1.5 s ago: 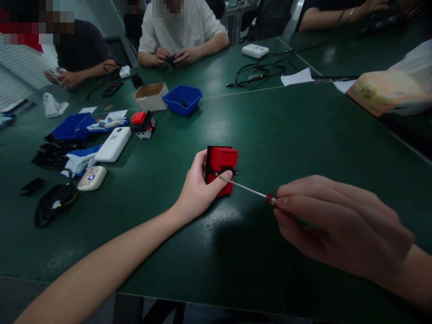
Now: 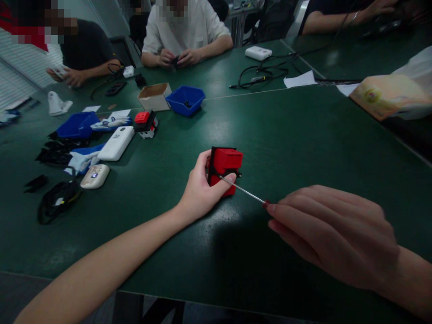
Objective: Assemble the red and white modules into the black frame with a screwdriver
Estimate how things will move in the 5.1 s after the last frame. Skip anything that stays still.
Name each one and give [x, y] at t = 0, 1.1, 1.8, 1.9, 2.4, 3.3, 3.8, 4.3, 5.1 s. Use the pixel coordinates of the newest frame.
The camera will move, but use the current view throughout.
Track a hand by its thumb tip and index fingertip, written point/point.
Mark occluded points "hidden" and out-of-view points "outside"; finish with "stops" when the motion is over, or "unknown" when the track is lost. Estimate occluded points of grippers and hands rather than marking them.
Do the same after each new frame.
screwdriver: [268, 205] [268, 206] [268, 207] [267, 206] [268, 205] [266, 205] [253, 183] stops
red module assembly with black frame: [225, 170] [225, 170] [225, 170] [225, 171] [225, 171] [225, 170] [219, 169] [148, 128] [130, 141]
left hand: [237, 175]/[222, 156] [237, 176]/[222, 156] [236, 176]/[223, 156] [236, 176]/[223, 156] [236, 177]/[223, 156] [236, 177]/[223, 156] [230, 172]/[219, 156] [162, 144]/[143, 121] [153, 143]/[127, 134]
right hand: [273, 217]/[265, 215] [278, 218]/[265, 215] [277, 222]/[263, 215] [277, 222]/[262, 215] [273, 223]/[262, 215] [272, 219]/[262, 216] [255, 189]/[246, 184] [255, 189]/[245, 187] [253, 191]/[244, 189]

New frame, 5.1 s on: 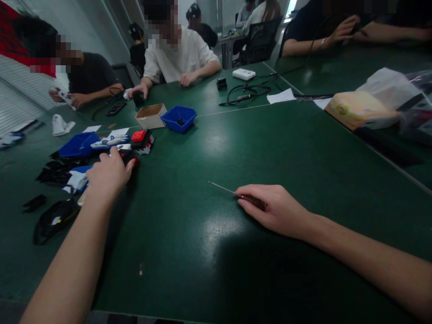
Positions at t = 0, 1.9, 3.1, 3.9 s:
screwdriver: [238, 194] [253, 154] [256, 185] [262, 184]
red and white module: [141, 141] [141, 141] [140, 145] [186, 161]
black plastic frame: [144, 141] hidden [248, 194] [249, 195]
right hand: [242, 202]/[234, 200] [248, 157]/[246, 159] [244, 179]/[261, 195] [247, 178]/[267, 194]

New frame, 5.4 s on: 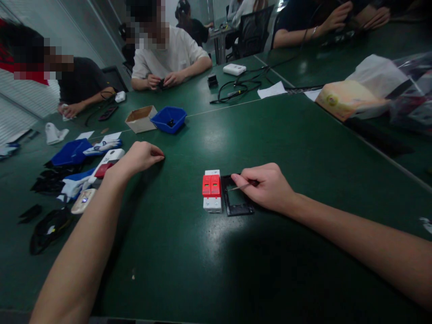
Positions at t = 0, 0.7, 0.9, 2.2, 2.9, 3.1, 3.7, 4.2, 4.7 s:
screwdriver: [248, 184] [243, 173] [244, 171] stops
red and white module: [212, 190] [212, 190] [212, 190] [219, 199] [220, 232] [222, 225] [218, 199] [218, 196] [218, 195]
black plastic frame: [237, 195] [238, 195] [238, 195] [244, 200] [250, 200] [248, 200] [245, 190] [243, 187] [242, 185]
left hand: [162, 158]/[164, 158] [197, 191]/[199, 176] [200, 196]/[200, 173] [217, 209]/[225, 187] [209, 229]/[232, 226] [207, 215]/[231, 207] [220, 221]/[217, 180] [218, 221]/[211, 173] [218, 222]/[211, 174]
right hand: [234, 177]/[253, 193] [242, 174]/[248, 179] [242, 173]/[242, 171] [237, 179]/[237, 179] [238, 183]/[233, 182] [237, 182]/[234, 182] [239, 171]/[237, 171] [237, 167]/[237, 168] [243, 153]/[239, 167]

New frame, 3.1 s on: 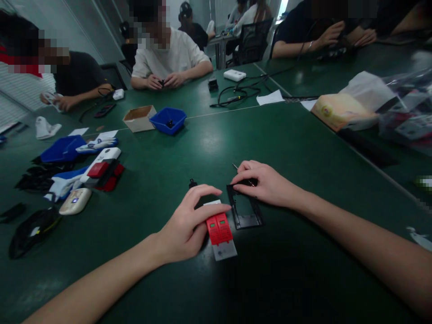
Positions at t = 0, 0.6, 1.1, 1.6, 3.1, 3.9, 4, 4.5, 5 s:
red and white module: [219, 230] [215, 203] [216, 200] [216, 200] [217, 201] [214, 199] [214, 197] [212, 197] [210, 197]
black plastic frame: [245, 205] [242, 195] [241, 192] [241, 190] [231, 177] [231, 178] [235, 179] [229, 191] [226, 190]
left hand: [204, 220]/[230, 212] [217, 226]/[216, 184] [214, 226]/[210, 177] [215, 227]/[209, 178] [209, 218]/[216, 188] [206, 214]/[214, 186] [206, 214]/[213, 186] [207, 216]/[210, 184] [210, 217]/[210, 181]
right hand: [235, 186]/[231, 187] [237, 175]/[235, 175] [236, 172]/[235, 172] [242, 158]/[237, 171] [242, 173]/[239, 174] [236, 194]/[233, 181] [237, 201]/[234, 188] [236, 218]/[231, 208] [237, 212]/[227, 203]

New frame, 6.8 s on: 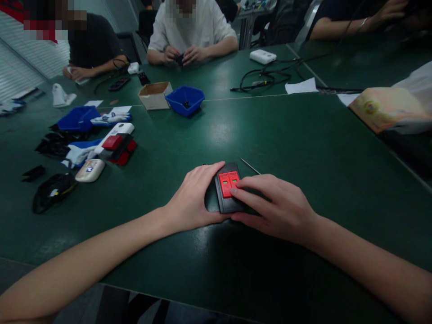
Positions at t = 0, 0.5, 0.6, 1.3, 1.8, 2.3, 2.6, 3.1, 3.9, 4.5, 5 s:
red and white module: [230, 184] [231, 185] [231, 185] [231, 185] [231, 185] [232, 185] [232, 185] [235, 201] [227, 207] [224, 199] [224, 201]
black plastic frame: [231, 188] [231, 190] [232, 189] [232, 190] [232, 190] [233, 190] [232, 190] [234, 197] [230, 202] [222, 198] [219, 200]
left hand: [231, 216]/[228, 163] [230, 224]/[228, 166] [229, 221]/[228, 165] [230, 217]/[227, 167] [230, 217]/[227, 167] [230, 218]/[228, 167] [230, 219]/[229, 171] [225, 230]/[239, 190] [221, 226]/[229, 200] [207, 210]/[219, 186] [210, 219]/[211, 199]
right hand: [236, 212]/[232, 196] [277, 161]/[260, 161] [279, 156]/[273, 171] [265, 231]/[285, 236] [288, 185]/[300, 224] [285, 172]/[298, 217] [278, 173]/[292, 215] [244, 185]/[243, 174] [243, 200]/[238, 176] [236, 205]/[232, 177] [235, 209]/[230, 176]

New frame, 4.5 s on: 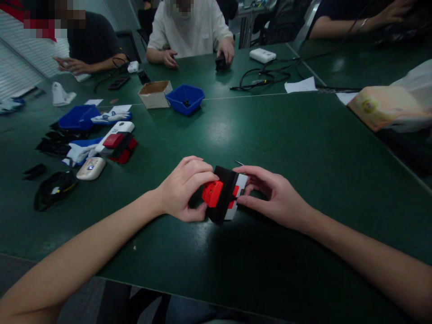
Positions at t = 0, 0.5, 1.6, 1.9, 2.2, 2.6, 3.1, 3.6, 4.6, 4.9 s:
red and white module: [223, 195] [224, 197] [222, 203] [224, 210] [227, 204] [233, 225] [225, 200] [223, 198] [226, 201] [227, 204]
black plastic frame: [221, 194] [219, 196] [208, 199] [208, 205] [210, 200] [217, 219] [208, 200] [208, 198] [213, 200] [215, 203]
small black clip: [207, 165] [207, 165] [207, 165] [207, 165] [207, 165] [207, 165] hidden hidden [241, 193] [232, 202]
left hand: [206, 207]/[219, 183] [210, 216]/[211, 196] [210, 202]/[218, 183] [215, 209]/[217, 198] [224, 215]/[225, 200] [221, 227]/[212, 216] [218, 208]/[206, 203] [218, 208]/[209, 199] [219, 209]/[208, 201] [220, 209]/[207, 202]
right hand: [236, 201]/[231, 175] [234, 206]/[229, 173] [237, 205]/[224, 178] [237, 213]/[224, 183] [238, 199]/[228, 170] [226, 179]/[221, 163] [216, 182]/[213, 177] [232, 187]/[225, 187] [251, 195]/[247, 194] [244, 206]/[244, 205]

